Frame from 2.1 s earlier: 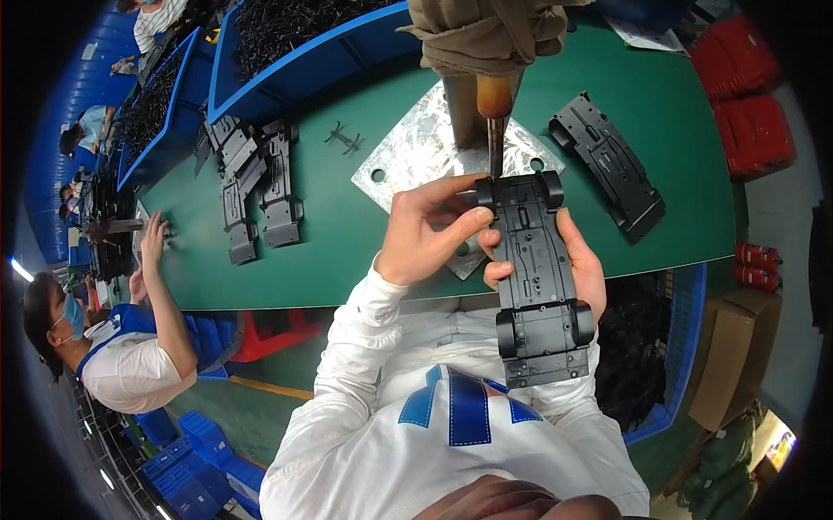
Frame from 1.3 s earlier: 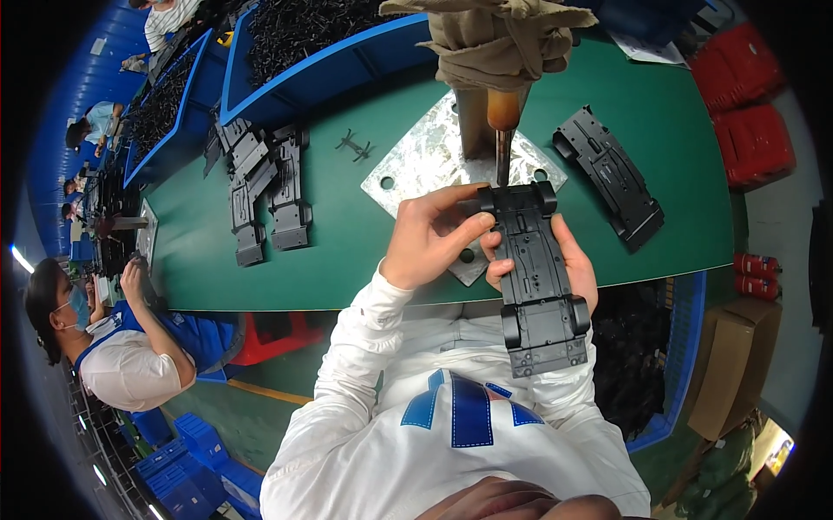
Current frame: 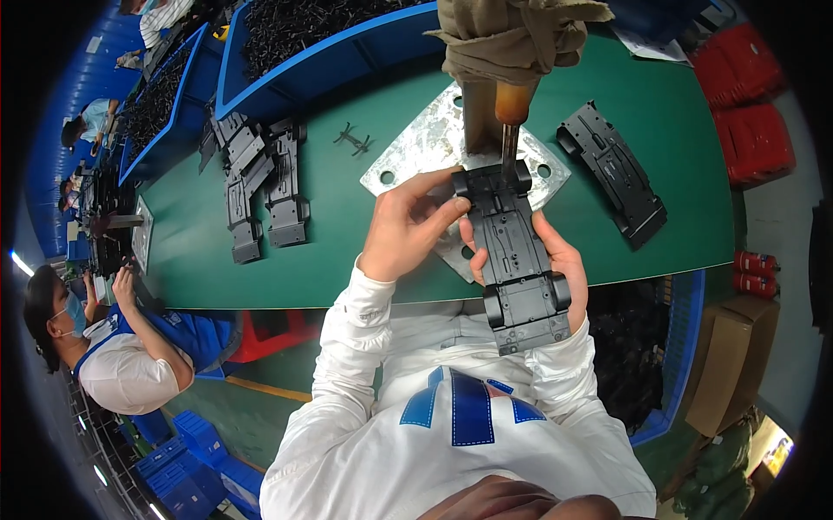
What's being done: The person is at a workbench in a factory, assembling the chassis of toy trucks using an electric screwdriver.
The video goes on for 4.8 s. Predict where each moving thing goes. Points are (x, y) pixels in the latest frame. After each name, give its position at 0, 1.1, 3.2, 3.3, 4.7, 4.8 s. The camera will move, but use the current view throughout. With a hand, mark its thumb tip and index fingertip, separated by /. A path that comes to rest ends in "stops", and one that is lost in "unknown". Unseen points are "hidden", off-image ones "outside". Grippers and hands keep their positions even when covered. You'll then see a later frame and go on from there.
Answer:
black toy truck chassis: (512, 253) (504, 253) (502, 253) (502, 253) (530, 250) (530, 250)
left hand: (461, 206)/(451, 180) (450, 199)/(451, 177) (450, 199)/(450, 177) (451, 200)/(450, 177) (482, 201)/(473, 172) (483, 201)/(473, 171)
right hand: (536, 215)/(487, 203) (531, 209)/(477, 199) (530, 210)/(477, 198) (529, 210)/(478, 198) (557, 213)/(504, 200) (558, 213)/(505, 199)

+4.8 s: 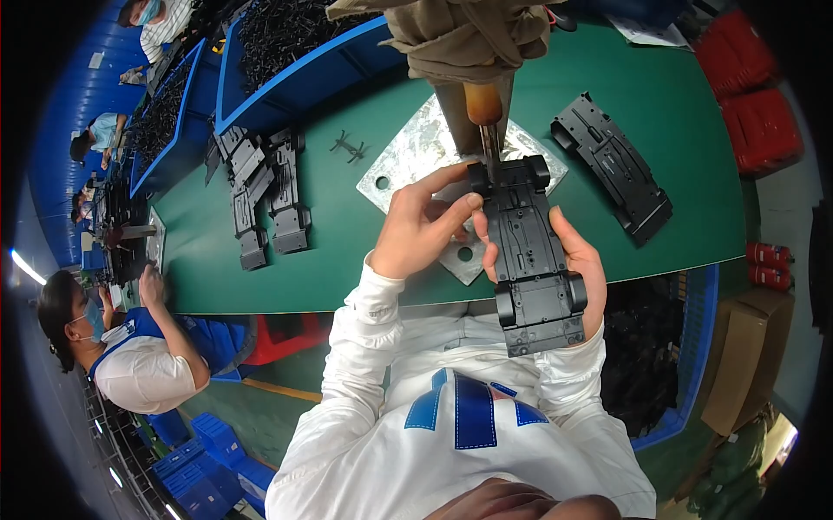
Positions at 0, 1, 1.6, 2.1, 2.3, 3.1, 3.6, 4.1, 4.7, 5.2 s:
left hand: (476, 203)/(468, 172) (478, 194)/(471, 170) (477, 194)/(474, 170) (478, 195)/(468, 170) (479, 197)/(470, 169) (478, 197)/(468, 169) (480, 198)/(472, 169) (479, 196)/(471, 167) (480, 198)/(472, 168) (471, 221)/(461, 191)
right hand: (555, 211)/(498, 199) (558, 207)/(498, 199) (557, 206)/(496, 198) (557, 206)/(498, 196) (558, 207)/(501, 196) (557, 208)/(501, 196) (560, 207)/(506, 194) (558, 205)/(503, 194) (560, 206)/(508, 192) (546, 225)/(496, 217)

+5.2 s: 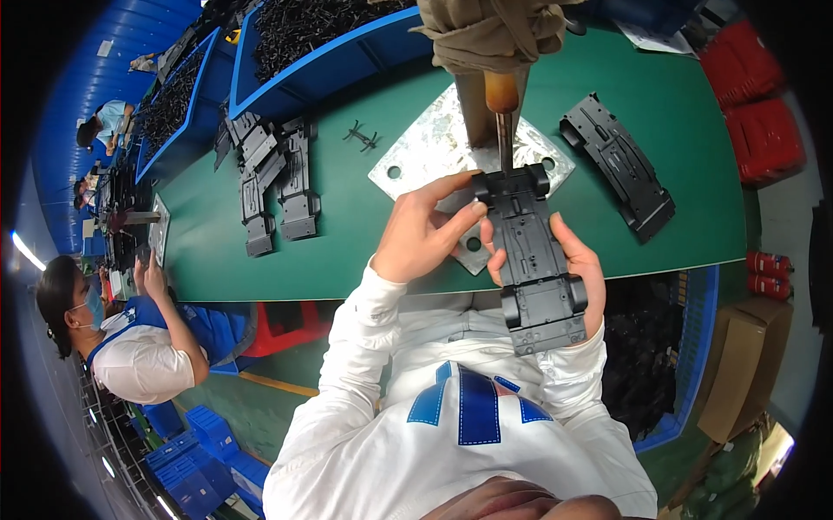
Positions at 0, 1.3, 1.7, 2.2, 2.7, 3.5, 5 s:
black toy truck chassis: (528, 253) (439, 323) (439, 323) (432, 333) (431, 345) (358, 239) (234, 218)
left hand: (481, 210)/(472, 182) (427, 291)/(405, 252) (424, 290)/(403, 252) (421, 295)/(401, 256) (401, 301)/(393, 283) (347, 275)/(297, 222) (366, 139)/(361, 131)
right hand: (554, 217)/(506, 207) (448, 373)/(433, 339) (441, 375)/(446, 325) (426, 381)/(431, 304) (430, 383)/(414, 338) (348, 314)/(368, 208) (660, 286)/(602, 226)

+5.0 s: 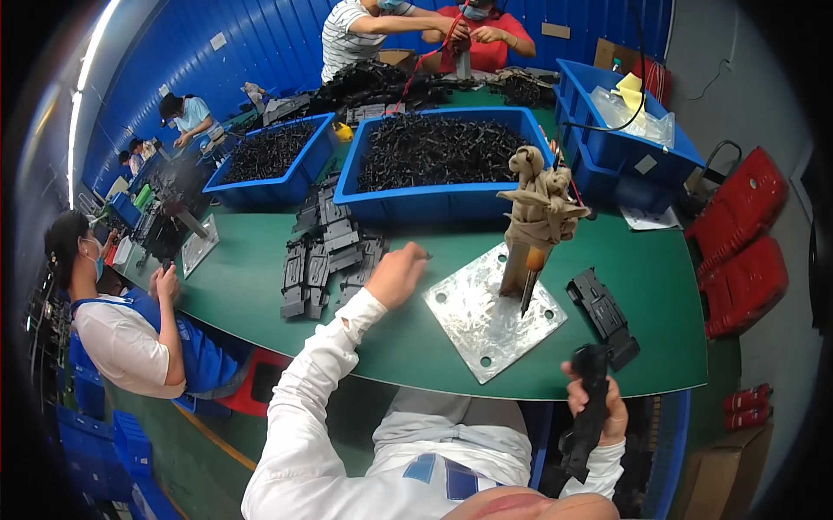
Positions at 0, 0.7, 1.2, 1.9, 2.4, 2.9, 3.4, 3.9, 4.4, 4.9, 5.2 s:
black toy truck chassis: (588, 409) (508, 418) (494, 423) (472, 409) (488, 405) (482, 415) (472, 406) (467, 409) stops
small black plastic bracket: (426, 256) (414, 280) (411, 285) (445, 360) (412, 328) (426, 339) (472, 364) (465, 366) (459, 368) hidden hidden
left hand: (422, 267)/(419, 260) (419, 286)/(412, 282) (408, 287)/(412, 276) (438, 367)/(447, 348) (405, 318)/(403, 311) (420, 346)/(426, 333) (451, 381)/(464, 368) (448, 387)/(462, 375) (446, 391)/(468, 385) (460, 395)/(450, 377) (461, 394)/(447, 374)
right hand: (619, 389)/(580, 358) (522, 396)/(510, 369) (510, 403)/(510, 369) (471, 396)/(495, 359) (491, 386)/(515, 358) (487, 393)/(507, 356) (465, 396)/(495, 349) (459, 400)/(487, 354) (481, 377)/(483, 364) stops

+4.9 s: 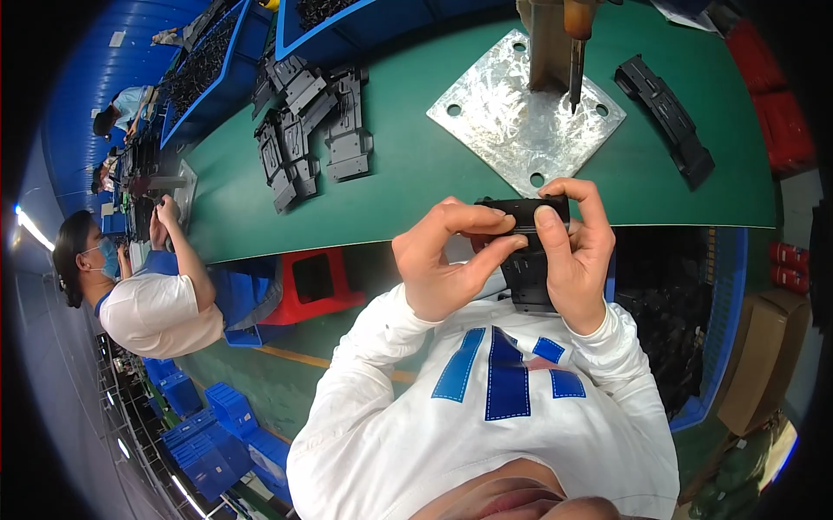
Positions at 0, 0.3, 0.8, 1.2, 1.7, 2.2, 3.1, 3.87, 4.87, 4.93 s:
black toy truck chassis: (528, 255) (528, 251) (529, 250) (532, 256) (545, 261) (533, 260) (529, 261) (521, 257) (529, 236) (529, 234)
left hand: (517, 239)/(498, 217) (518, 237)/(493, 213) (506, 249)/(503, 230) (511, 262)/(502, 242) (514, 278)/(514, 262) (513, 258)/(506, 222) (504, 262)/(463, 220) (497, 268)/(491, 219) (508, 242)/(498, 215) (510, 244)/(499, 214)
right hand: (539, 209)/(545, 193) (539, 207)/(547, 190) (550, 231)/(557, 201) (547, 253)/(564, 219) (554, 262)/(566, 224) (565, 205)/(560, 186) (540, 234)/(550, 203) (525, 236)/(534, 205) (515, 252)/(502, 226) (520, 253)/(502, 226)

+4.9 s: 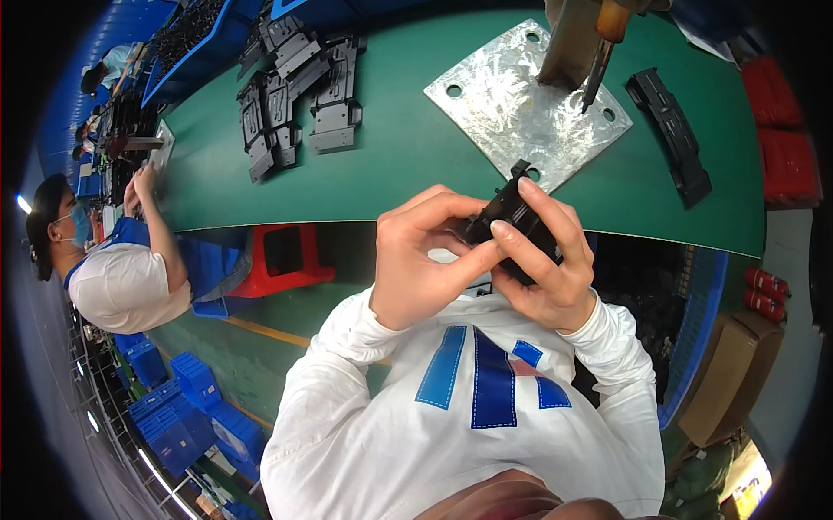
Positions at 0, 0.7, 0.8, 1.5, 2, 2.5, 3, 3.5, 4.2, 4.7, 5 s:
black toy truck chassis: (521, 231) (586, 261) (594, 264) (619, 265) (609, 225) (586, 209) stops
left hand: (500, 240)/(491, 207) (387, 202)/(498, 210) (369, 202)/(493, 221) (345, 257)/(394, 263) (552, 171)/(533, 124) (544, 150)/(530, 126) (538, 148)/(527, 121) (539, 143)/(529, 114) stops
right hand: (506, 249)/(494, 221) (590, 255)/(590, 179) (608, 255)/(608, 178) (654, 240)/(632, 186) (624, 169)/(586, 155) (605, 158)/(548, 143) (606, 159)/(543, 141) (612, 155)/(546, 137) stops

